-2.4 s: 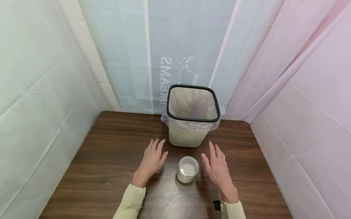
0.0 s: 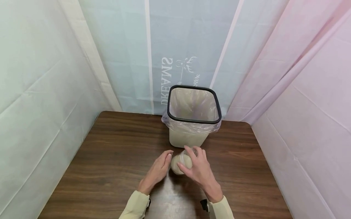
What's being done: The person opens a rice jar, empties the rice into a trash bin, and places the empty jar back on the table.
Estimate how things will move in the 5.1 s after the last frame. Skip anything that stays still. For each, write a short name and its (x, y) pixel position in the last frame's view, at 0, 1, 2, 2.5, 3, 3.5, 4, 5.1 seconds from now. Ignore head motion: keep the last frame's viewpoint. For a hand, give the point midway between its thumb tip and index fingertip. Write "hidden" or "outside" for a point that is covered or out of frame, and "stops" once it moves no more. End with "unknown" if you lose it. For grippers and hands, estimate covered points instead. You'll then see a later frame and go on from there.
left hand: (174, 155) (184, 164) (184, 167) (182, 166) (183, 164) stops

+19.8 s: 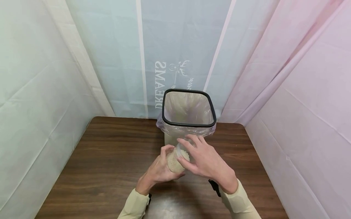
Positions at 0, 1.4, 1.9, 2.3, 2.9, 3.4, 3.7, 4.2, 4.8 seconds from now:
right hand: (181, 151) (181, 153) (184, 143) (183, 143) (183, 147) (184, 143) (182, 145) (182, 146) (185, 142)

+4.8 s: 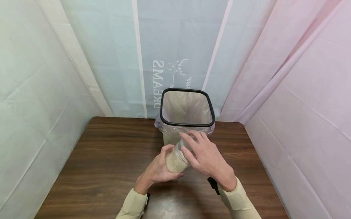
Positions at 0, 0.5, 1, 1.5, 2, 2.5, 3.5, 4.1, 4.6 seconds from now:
clear plastic rice jar: (178, 158) (178, 158) (178, 159) (177, 159) (177, 159) (178, 159) (178, 158) (172, 152) (169, 144)
clear round jar lid: (189, 148) (193, 148) (201, 147) (204, 150) (204, 155) (203, 163) (199, 172) (196, 176) (198, 178)
left hand: (180, 163) (179, 162) (178, 163) (177, 163) (177, 164) (178, 164) (178, 164) (172, 157) (169, 151)
right hand: (183, 142) (186, 141) (195, 142) (199, 145) (199, 152) (196, 161) (193, 171) (191, 177) (191, 180)

